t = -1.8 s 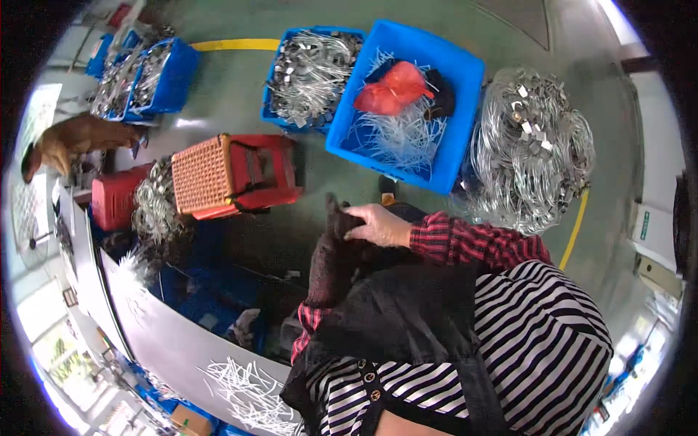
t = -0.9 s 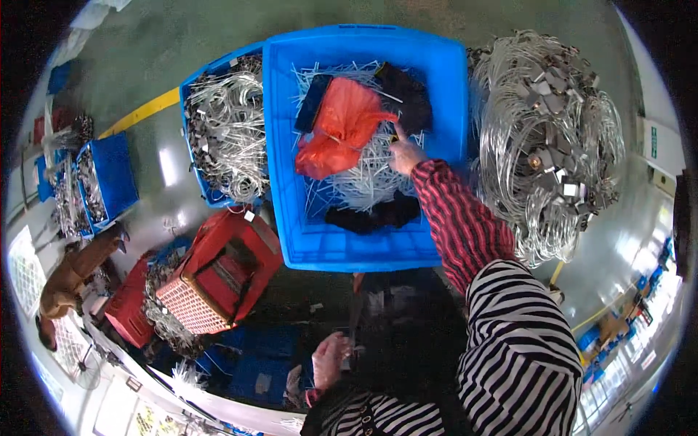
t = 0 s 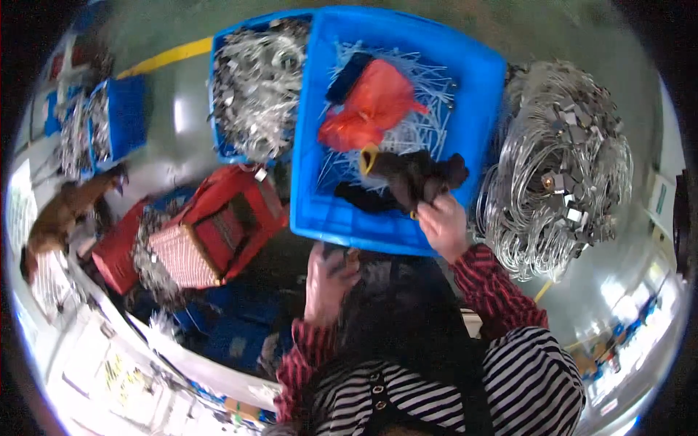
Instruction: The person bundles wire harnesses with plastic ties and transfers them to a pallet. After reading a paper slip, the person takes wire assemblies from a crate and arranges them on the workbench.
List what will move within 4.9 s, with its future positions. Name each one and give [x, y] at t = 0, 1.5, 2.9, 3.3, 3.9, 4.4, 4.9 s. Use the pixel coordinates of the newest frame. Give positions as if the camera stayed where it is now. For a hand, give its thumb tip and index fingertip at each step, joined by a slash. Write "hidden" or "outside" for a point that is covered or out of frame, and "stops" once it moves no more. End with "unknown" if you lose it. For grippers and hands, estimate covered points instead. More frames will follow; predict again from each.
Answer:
pair of dark gloves with yellow cuffs: [414, 174] [342, 435] hidden hidden outside outside [326, 423]
left hand: [322, 255]/[323, 242] [339, 424]/[341, 422] outside outside outside [368, 430]/[371, 430] [337, 406]/[339, 405]
right hand: [419, 215]/[419, 209] [332, 426]/[334, 435] outside/[422, 435] outside [402, 428]/[403, 423] [361, 425]/[360, 420] [327, 421]/[322, 415]

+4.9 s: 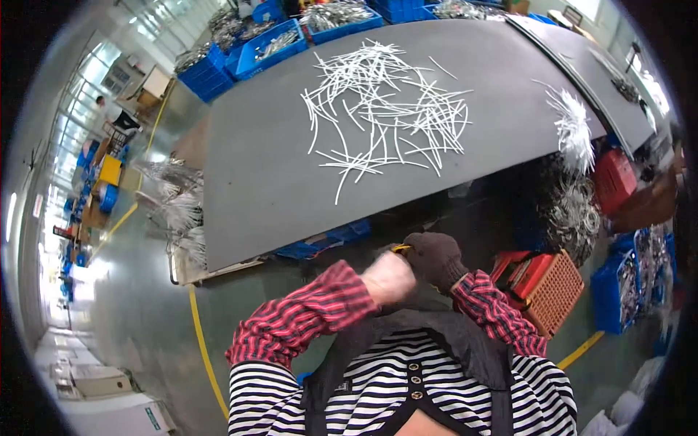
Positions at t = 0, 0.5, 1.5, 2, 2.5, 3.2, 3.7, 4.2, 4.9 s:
large bunch of white plastic ties: [382, 104] [382, 104] [382, 104] [374, 102] [372, 100] [368, 130] [368, 130] [365, 132] [367, 148]
left hand: [401, 286]/[396, 282] [437, 190]/[440, 173] [369, 121]/[365, 109] [362, 139]/[357, 128] [341, 55]/[333, 52] [344, 64]/[342, 69] [319, 65]/[312, 68] [301, 117]/[294, 122] [377, 170]/[374, 145]
right hand: [402, 251]/[410, 246] [434, 235]/[435, 216] [402, 143]/[400, 140] [411, 127]/[419, 128] [395, 51]/[401, 43] [395, 70]/[391, 61] [378, 53]/[385, 52] [441, 76]/[444, 75] [394, 109]/[396, 104]

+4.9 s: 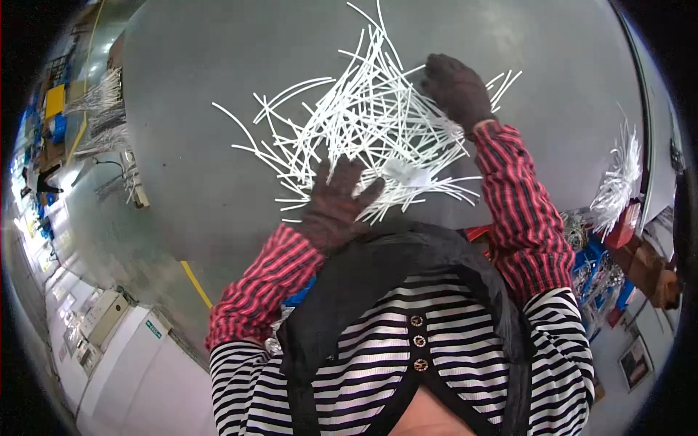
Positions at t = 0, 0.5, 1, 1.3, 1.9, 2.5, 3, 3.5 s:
large bunch of white plastic ties: [365, 136] [344, 134] [329, 135] [338, 131] [356, 92] [402, 44] [381, 170] [429, 298]
left hand: [375, 217]/[378, 172] [381, 162]/[379, 122] [391, 162]/[376, 129] [389, 153]/[376, 106] [366, 88]/[370, 75] [368, 53]/outside [421, 303]/[380, 241] [526, 315]/[507, 332]
right hand: [431, 82]/[435, 68] [397, 136]/[402, 131] [295, 101]/[296, 85] [332, 103]/[326, 95] [540, 151]/[521, 131] [525, 167]/[508, 152] [500, 129]/[478, 130] [467, 10]/[451, 21]

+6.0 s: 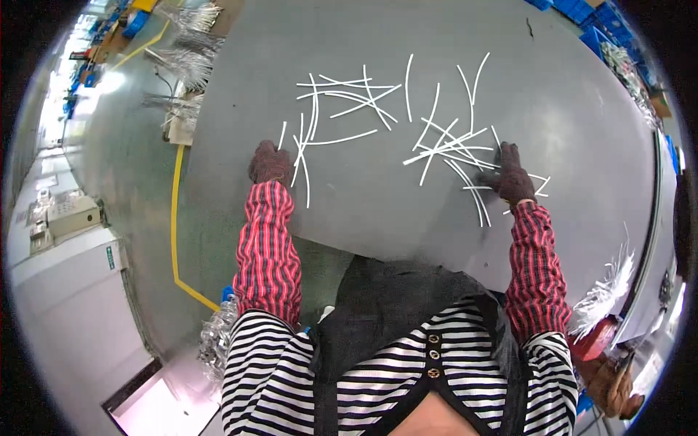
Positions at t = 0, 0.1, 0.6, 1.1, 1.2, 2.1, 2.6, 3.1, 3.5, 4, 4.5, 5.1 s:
small bunch of white plastic ties: [333, 109] [341, 42] [373, 18] [373, 32] [371, 32] [397, 34] [363, 5] [338, 29] [393, 34] [483, 90] outside [391, 37]
small bunch of white plastic ties: [453, 147] [456, 65] [481, 48] [447, 18] [439, 25] [430, 28] outside [418, 34] [444, 70] [516, 86] [519, 84] [503, 80]
left hand: [291, 148]/[280, 147] [316, 102]/[300, 105] [337, 43]/[335, 35] [356, 38]/[356, 36] [358, 41]/[356, 40] [389, 46]/[383, 42] [354, 20]/[345, 19] [332, 48]/[322, 50] [371, 4]/[366, 3] [481, 85]/[484, 82] [416, 9]/outside [378, 45]/[375, 43]
right hand: [482, 174]/[506, 142] [485, 115]/[502, 89] [489, 60]/[495, 61] [449, 31]/[456, 32] [447, 37]/[451, 38] [441, 24]/[439, 17] [451, 2]/[454, 2] [437, 34]/[435, 27] [468, 37]/[470, 37] [532, 101]/[528, 86] [527, 100]/[531, 98] [492, 92]/[496, 93]

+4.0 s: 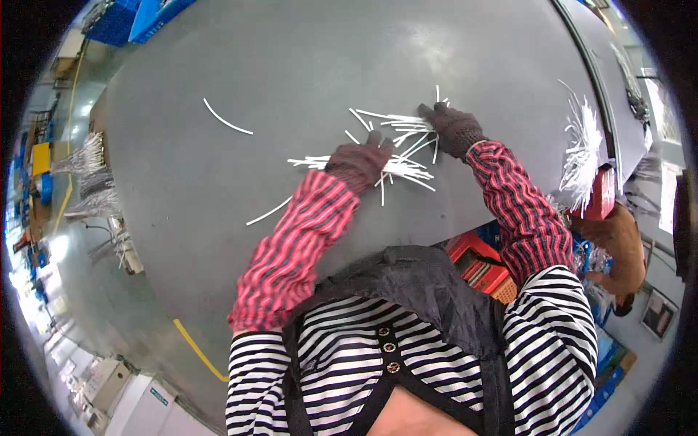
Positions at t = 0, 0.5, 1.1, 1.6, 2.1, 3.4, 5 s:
small bunch of white plastic ties: [376, 166] [249, 103] [247, 170] [269, 215] [309, 343] [397, 426] [395, 400]
small bunch of white plastic ties: [414, 124] [417, 117] [394, 138] [325, 162] hidden hidden hidden
left hand: [372, 160]/[374, 150] [245, 127]/[239, 110] [242, 184]/[239, 178] [288, 208]/[284, 196] [324, 325]/[312, 317] [389, 413]/[382, 409] [391, 391]/[392, 388]
right hand: [441, 133]/[428, 114] [436, 133]/[438, 125] [388, 163]/[394, 157] [339, 194]/[338, 187] [335, 337]/[321, 324] outside [395, 394]/[395, 393]

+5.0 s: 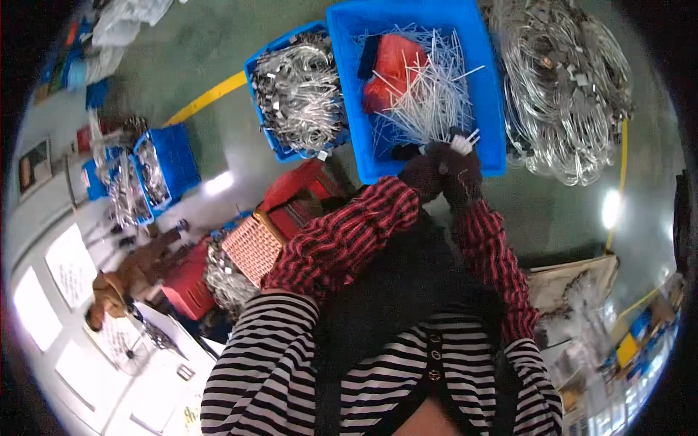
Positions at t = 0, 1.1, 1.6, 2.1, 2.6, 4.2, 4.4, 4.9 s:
red stool with orange woven seat: [273, 227] [261, 281] [264, 245] [236, 231] [255, 228] [215, 197] [211, 183] [206, 168]
left hand: [459, 177]/[453, 156] [276, 276]/[278, 267] [279, 265]/[286, 258] [250, 255]/[253, 248] [275, 253]/[278, 265] [214, 231]/[220, 221] [208, 213]/[209, 212] [219, 175]/[209, 172]
right hand: [452, 151]/[452, 140] [376, 178]/[379, 172] [272, 215]/[261, 196] [248, 199]/[243, 182] [276, 200]/[271, 186] [248, 208]/[257, 184] [244, 197]/[252, 183] [325, 93]/[323, 87]

